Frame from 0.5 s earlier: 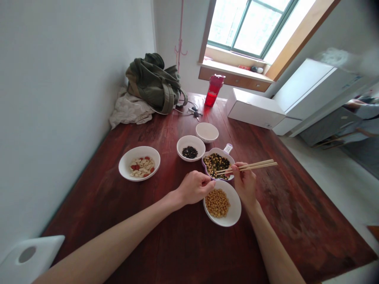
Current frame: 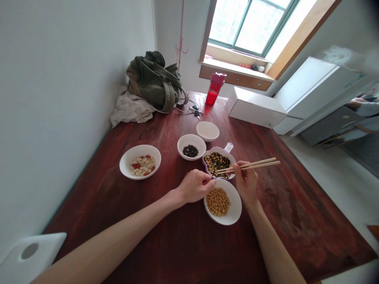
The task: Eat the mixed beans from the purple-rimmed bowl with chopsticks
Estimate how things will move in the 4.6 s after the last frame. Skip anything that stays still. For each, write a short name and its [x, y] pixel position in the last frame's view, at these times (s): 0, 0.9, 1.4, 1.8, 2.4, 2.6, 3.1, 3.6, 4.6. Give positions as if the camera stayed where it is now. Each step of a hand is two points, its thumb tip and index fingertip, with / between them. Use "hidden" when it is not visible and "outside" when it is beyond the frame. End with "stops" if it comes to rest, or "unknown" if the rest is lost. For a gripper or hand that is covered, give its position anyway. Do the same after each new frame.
pair of wooden chopsticks: [248, 166] [246, 167] [259, 166] [254, 165] [248, 166] [248, 166] [248, 167] stops
right hand: [235, 166]/[234, 167] [234, 166]/[233, 168] [252, 163]/[250, 166] [246, 162]/[245, 164] [236, 165]/[235, 167] stops

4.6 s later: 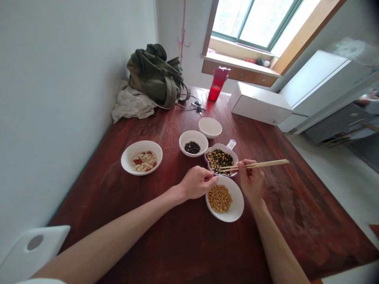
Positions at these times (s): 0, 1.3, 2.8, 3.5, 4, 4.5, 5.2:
right hand: [239, 164]/[240, 165] [238, 164]/[237, 166] [240, 162]/[239, 163] [245, 161]/[244, 163] [254, 160]/[251, 164] [239, 161]/[239, 162] [237, 163]/[237, 164]

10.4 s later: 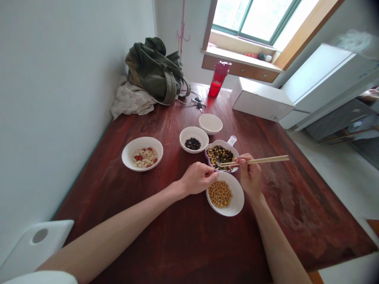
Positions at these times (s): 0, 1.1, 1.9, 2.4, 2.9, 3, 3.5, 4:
right hand: [242, 159]/[236, 163] [238, 158]/[235, 160] [242, 158]/[238, 159] [243, 156]/[239, 158] [241, 159]/[238, 160] [240, 159]/[237, 167] [246, 155]/[238, 162] [257, 153]/[243, 162]

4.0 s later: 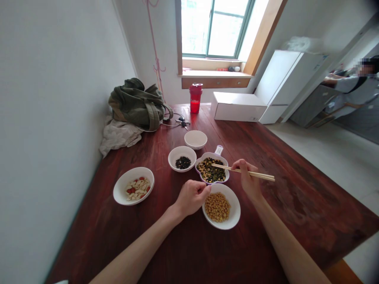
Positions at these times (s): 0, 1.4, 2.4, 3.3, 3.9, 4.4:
right hand: [241, 160]/[233, 171] [234, 162]/[229, 171] [231, 164]/[229, 171] [233, 163]/[230, 172] [233, 164]/[229, 172] [229, 163]/[228, 170]

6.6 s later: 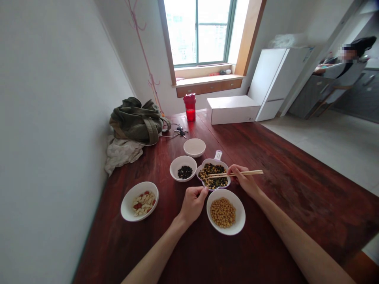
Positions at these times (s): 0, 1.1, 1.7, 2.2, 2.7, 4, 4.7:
pair of wooden chopsticks: [236, 174] [236, 173] [237, 174] [243, 175] [240, 173] stops
right hand: [231, 167]/[228, 176] [232, 166]/[229, 175] [231, 167]/[230, 176] [243, 166]/[244, 176] [236, 165]/[234, 175] [234, 167]/[232, 177] [236, 165]/[235, 174]

